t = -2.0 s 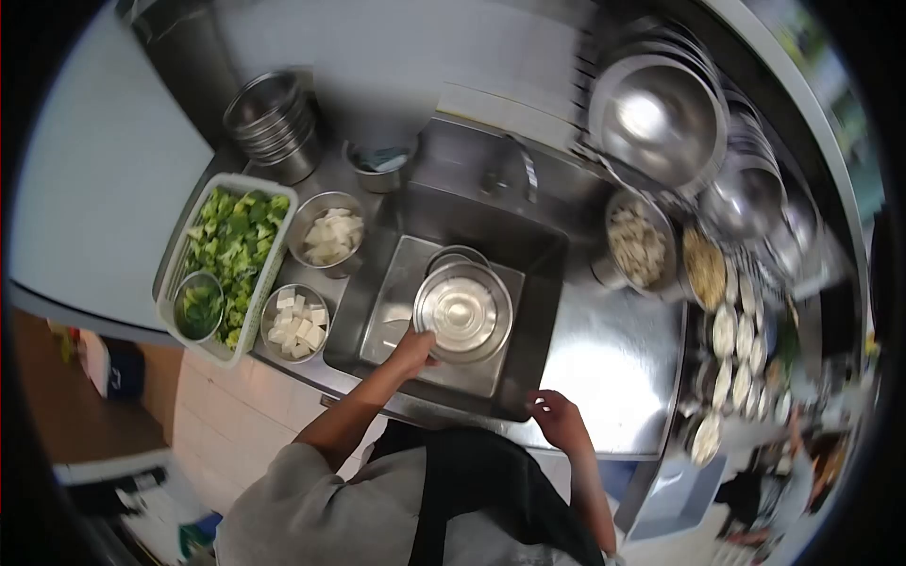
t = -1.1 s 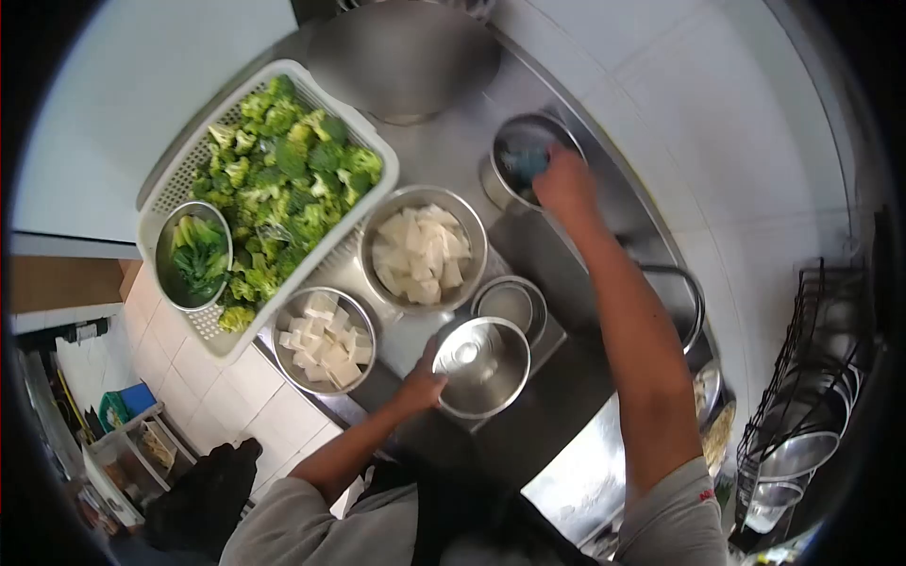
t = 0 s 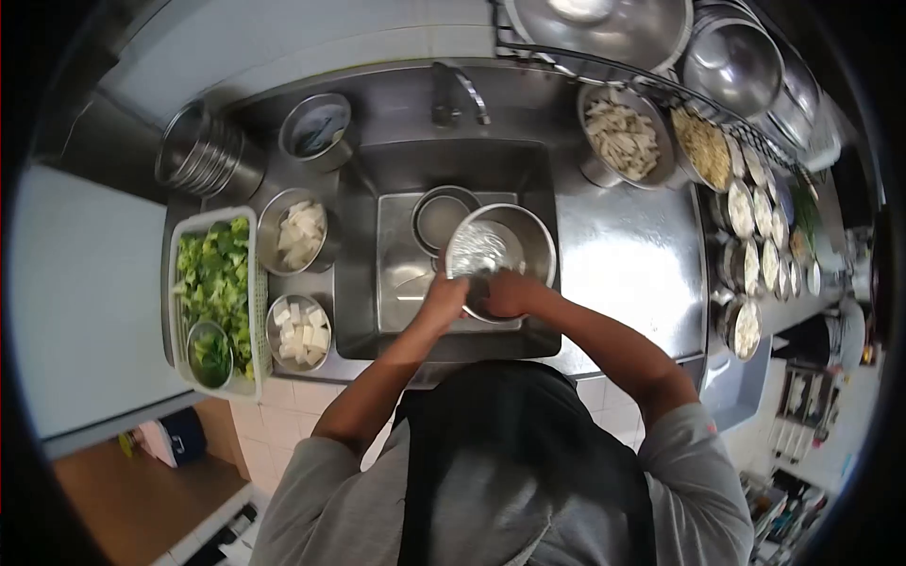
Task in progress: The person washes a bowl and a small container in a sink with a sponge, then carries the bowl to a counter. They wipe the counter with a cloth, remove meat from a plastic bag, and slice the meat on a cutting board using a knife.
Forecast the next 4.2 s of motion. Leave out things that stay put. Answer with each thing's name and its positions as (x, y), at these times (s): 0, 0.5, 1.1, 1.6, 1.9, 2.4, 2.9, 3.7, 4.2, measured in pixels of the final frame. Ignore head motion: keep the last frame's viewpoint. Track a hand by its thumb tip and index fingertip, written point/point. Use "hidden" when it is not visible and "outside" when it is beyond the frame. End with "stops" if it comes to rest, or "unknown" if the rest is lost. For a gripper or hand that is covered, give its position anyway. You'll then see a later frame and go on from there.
small steel container: (500, 259) (521, 280) (461, 246) (469, 252) (485, 253) (438, 303) (441, 312) stops
large steel bowl: (443, 219) (443, 219) (443, 219) (443, 219) (443, 219) (443, 219) (448, 217) (408, 207) (416, 226)
blue-grey sponge: (480, 290) (513, 316) (505, 273) (574, 308) (581, 322) (618, 375) (633, 380) (535, 285) (424, 156)
left hand: (464, 282)/(460, 254) (486, 293)/(465, 255) (449, 275)/(450, 257) (438, 279)/(439, 261) (449, 274)/(447, 255) (433, 278)/(422, 280) (448, 241)/(445, 243) (391, 248)/(390, 240) (405, 270)/(409, 266)
right hand: (492, 296)/(491, 282) (499, 307)/(498, 304) (513, 283)/(509, 265) (573, 304)/(575, 299) (583, 320)/(585, 314) (621, 369)/(624, 361) (636, 371)/(640, 364) (546, 278)/(540, 265) (417, 149)/(428, 130)

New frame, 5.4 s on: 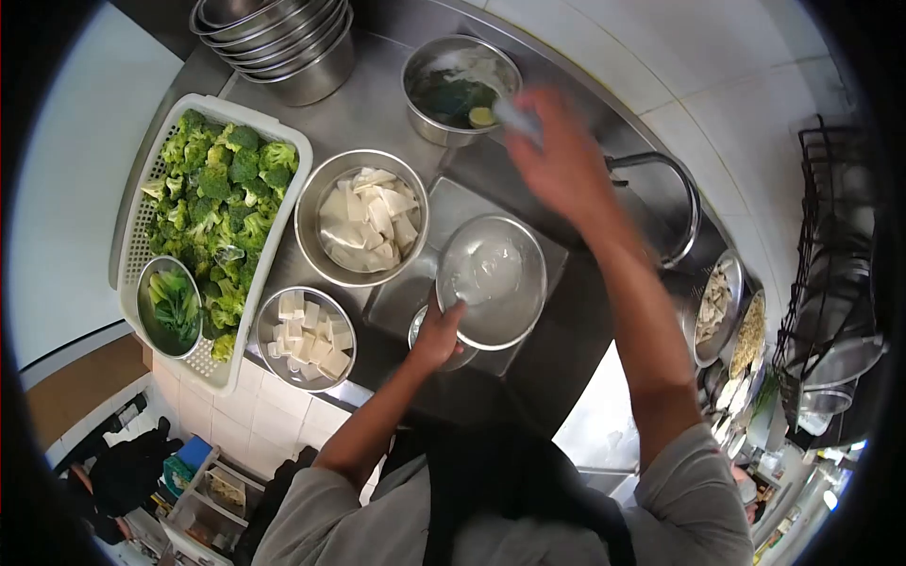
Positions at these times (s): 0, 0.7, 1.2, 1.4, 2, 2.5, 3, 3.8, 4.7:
large steel bowl: (491, 280) (646, 412) (631, 401) (625, 411) (645, 489) (650, 485) (650, 474) (640, 440) (651, 455)
blue-grey sponge: (518, 120) (516, 347) (528, 350) (519, 355) (601, 315) (537, 305) (560, 304) (497, 354) (548, 323)
left hand: (462, 305)/(443, 281) (522, 302)/(517, 314) (515, 301)/(515, 301) (516, 304)/(512, 304) (513, 384)/(514, 375) (520, 380)/(523, 374) (512, 371)/(513, 360) (504, 325)/(508, 337) (504, 343)/(503, 344)
right hand: (511, 141)/(519, 103) (523, 375)/(528, 355) (536, 377)/(537, 360) (525, 382)/(527, 363) (585, 345)/(597, 326) (549, 350)/(555, 323) (540, 347)/(545, 317) (506, 373)/(513, 349) (556, 380)/(552, 365)

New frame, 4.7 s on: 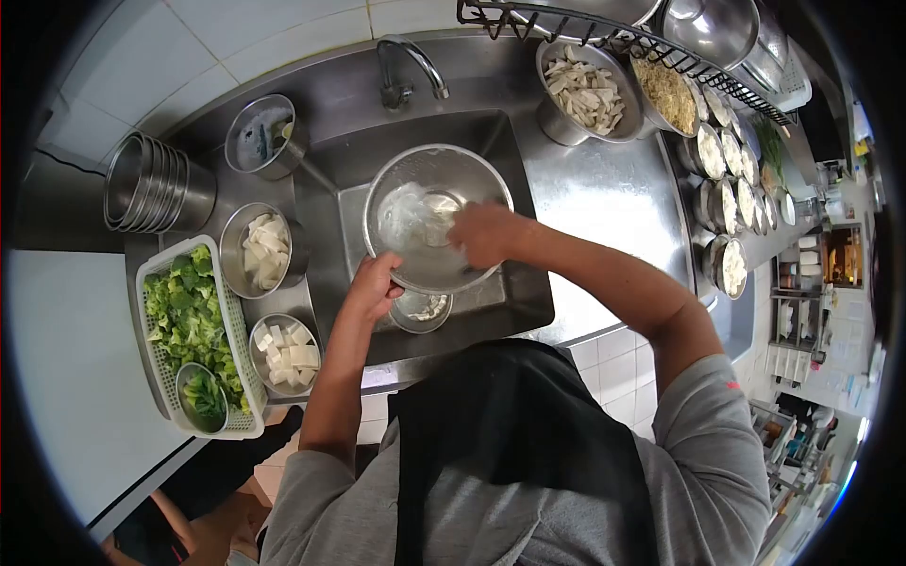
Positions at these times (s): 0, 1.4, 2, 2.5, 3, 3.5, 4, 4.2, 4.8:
large steel bowl: (437, 218) (378, 155) (450, 240) (448, 223) (474, 251) (453, 253) (439, 248) (441, 244) (463, 218)
blue-grey sponge: (418, 216) (458, 189) (462, 181) (411, 248) (453, 163) (433, 171) (414, 171) (425, 164) (399, 200)
left hand: (400, 257)/(400, 259) (334, 192)/(348, 177) (408, 192)/(427, 220) (384, 195)/(413, 202) (401, 223)/(422, 252) (400, 209)/(392, 247) (372, 219)/(375, 257) (359, 229)/(372, 250) (387, 197)/(420, 189)
right hand: (466, 253)/(459, 246) (518, 168)/(494, 152) (486, 199)/(483, 179) (444, 271)/(439, 262) (456, 171)/(465, 165) (437, 173)/(452, 177) (421, 167)/(441, 167) (443, 146)/(445, 156) (413, 236)/(413, 218)

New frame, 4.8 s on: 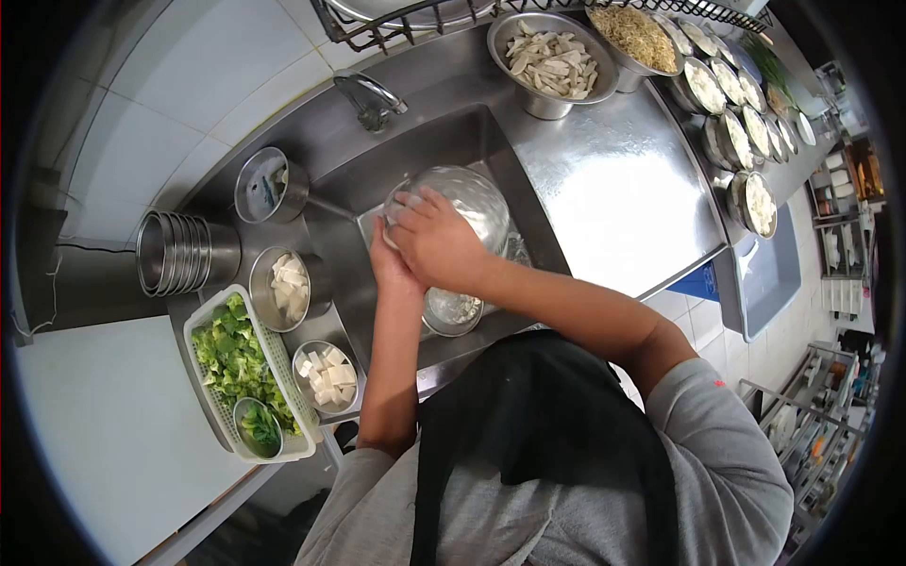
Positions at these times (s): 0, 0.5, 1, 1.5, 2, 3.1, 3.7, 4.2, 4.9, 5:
large steel bowl: (453, 219) (445, 239) (459, 236) (435, 242) (446, 247) (389, 267) (415, 194) (426, 178) (447, 161) (452, 166)
blue-grey sponge: (396, 215) (469, 165) (414, 256) (433, 192) (439, 174) (266, 189) stops
left hand: (376, 218)/(407, 202) (372, 239)/(407, 225) (376, 229)/(417, 218) (367, 230)/(403, 217) (370, 227)/(411, 230) (375, 287)/(377, 271) (393, 187)/(404, 187) (435, 146)/(426, 130) (437, 152)/(430, 172) (430, 176)/(432, 187)
right hand: (402, 248)/(399, 232) (465, 169)/(466, 168) (417, 258)/(410, 232) (444, 213)/(445, 186) (442, 183)/(434, 178) (330, 174)/(321, 158) (399, 151)/(400, 132) (444, 145)/(448, 144) (440, 177)/(451, 176) (435, 203)/(442, 198)

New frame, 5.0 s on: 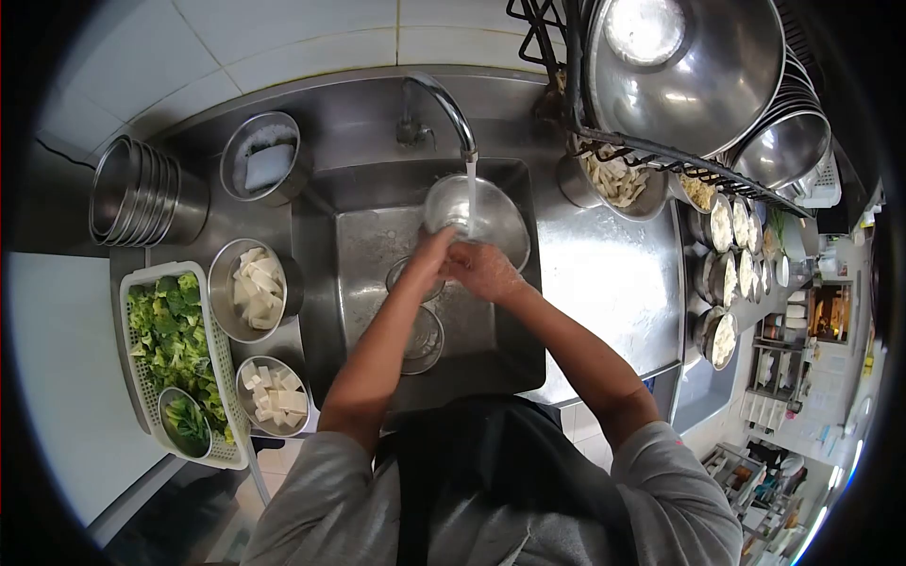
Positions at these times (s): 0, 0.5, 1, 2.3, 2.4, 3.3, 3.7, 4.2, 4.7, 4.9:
large steel bowl: (477, 222) (471, 224) (462, 238) (438, 279) (434, 294) (374, 271) (451, 398) (471, 400) (670, 378) (717, 401)
left hand: (452, 225)/(442, 229) (443, 259)/(445, 259) (436, 268)/(436, 261) (399, 302)/(399, 257) (397, 319)/(397, 275) (355, 332)/(348, 318) (422, 418)/(414, 384) (426, 433)/(429, 409) (636, 420)/(621, 404) (699, 413)/(696, 408)
right hand: (449, 258)/(455, 252) (461, 169)/(450, 167) (449, 203)/(434, 204) (453, 96)/(434, 109) (456, 93)/(439, 108) (552, 336)/(536, 326) (597, 388)/(585, 374) (639, 464)/(629, 450) (683, 480)/(678, 467) (637, 479)/(631, 480)

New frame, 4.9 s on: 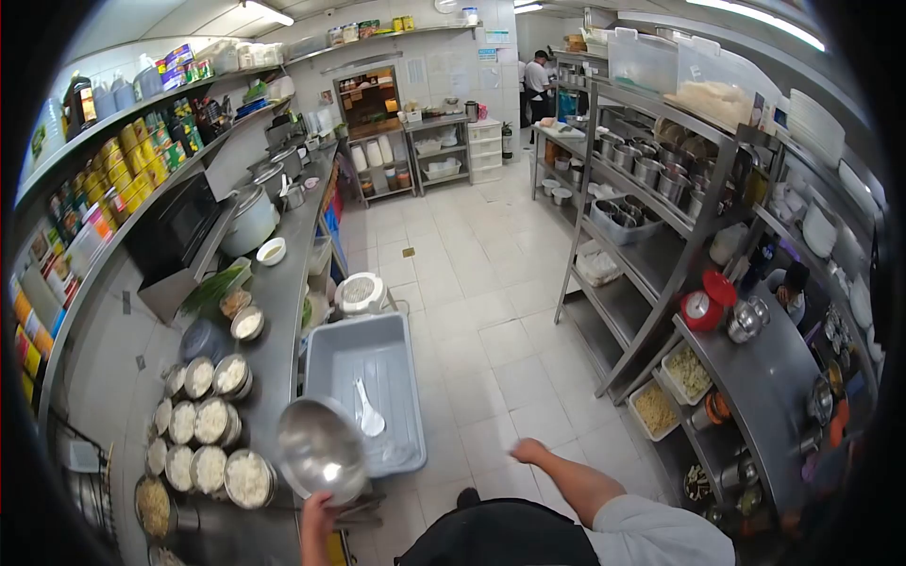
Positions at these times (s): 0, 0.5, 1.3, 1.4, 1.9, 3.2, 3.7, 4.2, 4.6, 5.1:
large steel bowl: (321, 450) (559, 350) (475, 218) (483, 218) (447, 217) (520, 139) (540, 132) (574, 144) (585, 144) (585, 144)
light green cloth: hidden hidden (597, 154) (597, 154) (597, 154) (604, 153) (584, 137) (592, 141) (594, 142) (584, 118)
left hand: (327, 495)/(333, 485) (526, 359)/(532, 369) (472, 231)/(479, 236) (470, 227)/(476, 232) (439, 226)/(441, 229) (511, 143)/(512, 147) (531, 132)/(531, 137) (563, 135)/(564, 142) (543, 133)/(544, 141) (536, 119)/(535, 124)
right hand: (507, 456)/(514, 457) (602, 479)/(603, 485) (555, 321)/(563, 326) (567, 325)/(572, 333) (544, 268)/(549, 274) (600, 155)/(608, 156) (575, 143)/(581, 142) (589, 150)/(594, 149) (598, 148)/(605, 148) (578, 118)/(583, 116)

